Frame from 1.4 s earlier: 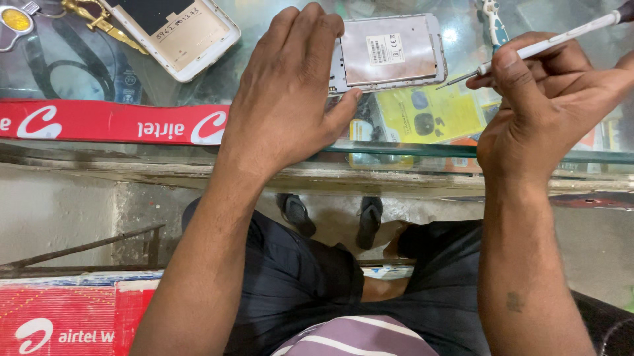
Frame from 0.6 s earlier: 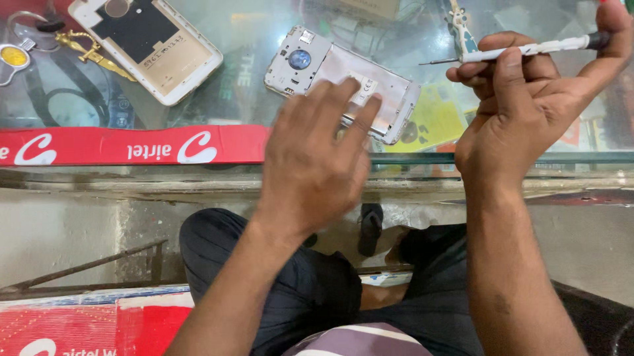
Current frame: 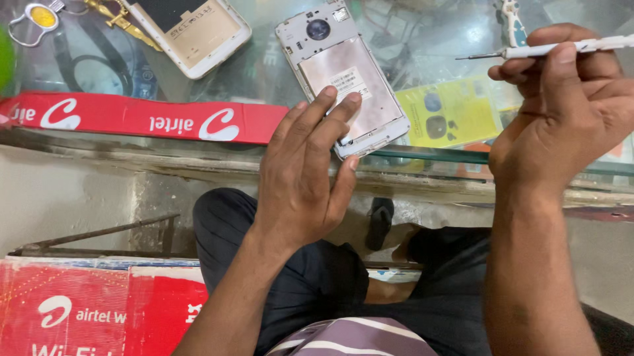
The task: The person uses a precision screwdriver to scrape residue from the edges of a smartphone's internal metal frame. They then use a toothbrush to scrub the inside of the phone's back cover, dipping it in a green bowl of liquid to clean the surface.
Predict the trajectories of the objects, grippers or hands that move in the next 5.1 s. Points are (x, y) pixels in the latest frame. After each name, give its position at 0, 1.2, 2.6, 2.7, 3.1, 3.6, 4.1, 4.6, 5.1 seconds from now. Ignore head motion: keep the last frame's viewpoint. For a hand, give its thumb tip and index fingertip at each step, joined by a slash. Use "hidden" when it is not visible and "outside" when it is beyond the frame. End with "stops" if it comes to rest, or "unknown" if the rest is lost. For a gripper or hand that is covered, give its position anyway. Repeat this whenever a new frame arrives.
opened smartphone with exposed battery: (342, 79) (348, 66) (350, 81) (352, 81) (354, 64) (349, 65) (355, 71) stops
white precision screwdriver: (565, 48) (513, 43) outside outside outside (476, 90) (480, 109) (474, 114) (475, 112)
left hand: (351, 154)/(346, 111) (334, 144)/(343, 114) (349, 144)/(349, 121) (350, 146)/(351, 120) (343, 151)/(354, 113) (357, 149)/(346, 123) (357, 166)/(358, 144) (351, 149)/(358, 149) (356, 149)/(362, 142)
right hand: (563, 51)/(548, 56) (522, 40)/(500, 58) outside outside outside (491, 85)/(525, 68) (489, 113)/(499, 94) (483, 120)/(465, 117) (483, 117)/(470, 116)

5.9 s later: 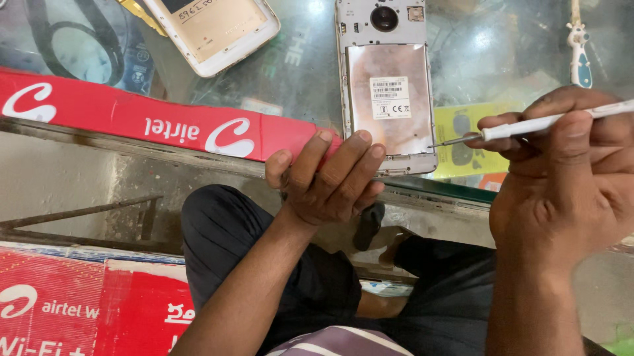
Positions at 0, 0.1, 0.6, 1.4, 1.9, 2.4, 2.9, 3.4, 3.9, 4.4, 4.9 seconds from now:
white precision screwdriver: (550, 122) (546, 120) (520, 124) (501, 142) (497, 134) (503, 151) (496, 121) (486, 139) (497, 140) (496, 140) (484, 152)
right hand: (576, 133)/(532, 140) (576, 130)/(542, 128) (527, 128)/(495, 126) (434, 146)/(454, 142) (411, 139)/(443, 132) (431, 144)/(458, 126) (404, 154)/(439, 138) (410, 167)/(452, 132) (427, 152)/(445, 134) (423, 152)/(437, 138) (411, 173)/(429, 153)

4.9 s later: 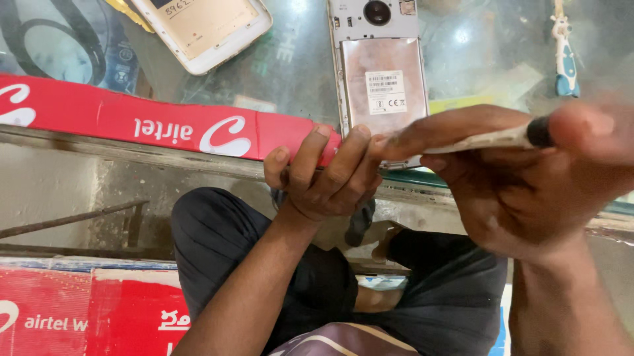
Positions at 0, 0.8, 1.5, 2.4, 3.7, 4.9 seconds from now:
opened smartphone with exposed battery: (380, 79) (381, 80) (381, 79) (380, 76) (391, 52) (391, 52)
white precision screwdriver: (480, 141) (468, 129) (473, 102) (571, 99) (460, 33) (460, 33)
phone back cover: (196, 12) (196, 12) (196, 12) (196, 12) (196, 12) (307, 124)
left hand: (375, 172)/(379, 137) (375, 169)/(377, 138) (376, 174)/(378, 141) (372, 178)/(379, 136) (365, 180)/(344, 149) (299, 216)/(309, 210)
right hand: (409, 165)/(426, 145) (399, 156)/(424, 128) (413, 148)/(467, 71) (540, 87)/(529, 103) (459, 93)/(466, 81) (437, 156)/(447, 132)

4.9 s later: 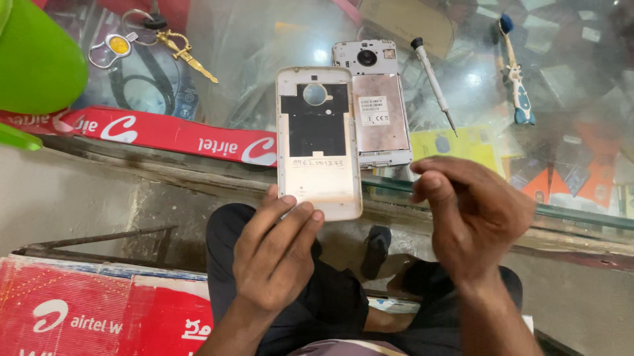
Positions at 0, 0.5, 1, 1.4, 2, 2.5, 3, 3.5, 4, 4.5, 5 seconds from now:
phone back cover: (318, 143) (353, 173) (332, 136) (337, 141) (337, 169) (342, 168) (344, 180) (348, 181) (341, 180) (344, 174) (330, 157)
white and blue toothbrush: (514, 71) (514, 71) (514, 71) (522, 110) (357, 194) (354, 187) (411, 139) (467, 139) (392, 213) (389, 225) (422, 239)
left hand: (312, 217)/(319, 210) (291, 168)/(306, 102) (264, 64)/(357, 26) (282, 73)/(368, 55) (294, 91)/(368, 84) (291, 91)/(388, 87) (304, 89)/(411, 108) (307, 88)/(405, 106) (294, 88)/(395, 103) (296, 81)/(393, 100) (257, 78)/(355, 72)
right hand: (418, 171)/(424, 153) (371, 220)/(395, 169) (500, 106)/(532, 91) (514, 137)/(506, 125) (395, 212)/(390, 173) (382, 198)/(385, 178) (450, 153)/(443, 141) (465, 151)/(451, 139) (432, 195)/(413, 179) (435, 216)/(423, 201) (413, 264)/(413, 246)

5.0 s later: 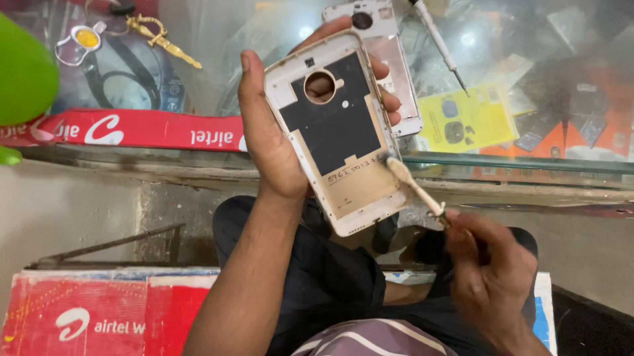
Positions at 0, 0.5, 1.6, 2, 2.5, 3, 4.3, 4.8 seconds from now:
phone back cover: (336, 133) (335, 123) (341, 129) (349, 133) (353, 148) (357, 154) (345, 144) (344, 133)
white and blue toothbrush: (438, 211) (378, 252) (334, 190) (334, 167) (400, 126) (458, 106) (418, 196) (424, 223)
left hand: (243, 54)/(352, 35) (244, 56)/(338, 33) (263, 54)/(359, 51) (264, 53)/(373, 50) (277, 53)/(389, 55) (309, 49)/(406, 70) (279, 45)/(382, 43) (262, 48)/(362, 34)
right hand: (430, 237)/(429, 220) (377, 266)/(384, 247) (342, 230)/(354, 210) (339, 208)/(352, 188) (418, 137)/(417, 129) (456, 100)/(456, 101) (435, 215)/(436, 196) (407, 253)/(412, 242)

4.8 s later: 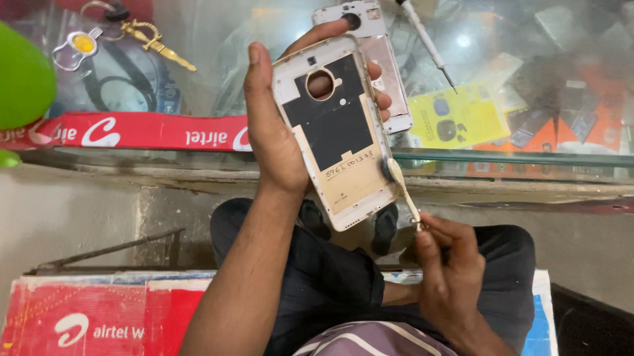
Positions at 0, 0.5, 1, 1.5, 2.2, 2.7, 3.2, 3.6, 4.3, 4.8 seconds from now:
phone back cover: (334, 132) (332, 128) (330, 127) (337, 131) (336, 133) (337, 134) (353, 82) (358, 69) stops
white and blue toothbrush: (417, 220) (378, 237) (365, 240) (397, 157) (380, 121) (390, 190) (423, 255) (414, 255) (430, 241) (432, 243)
green plastic mug: (22, 77) (22, 77) (22, 77) (22, 77) (22, 77) (22, 77) (22, 77) (22, 77) outside (69, 38)
left hand: (251, 51)/(349, 35) (248, 56)/(343, 37) (248, 52)/(341, 32) (265, 55)/(349, 35) (271, 50)/(356, 40) (267, 49)/(354, 35) (353, 48)/(337, 4) (349, 18)/outside outside/(1, 70) (137, 109)/(66, 97)
right hand: (401, 250)/(406, 239) (386, 258)/(386, 235) (386, 245)/(384, 225) (401, 184)/(409, 173) (381, 154)/(390, 135) (389, 210)/(395, 192) (420, 269)/(429, 249) (414, 268)/(419, 251) (429, 255)/(436, 236) (431, 257)/(437, 240)

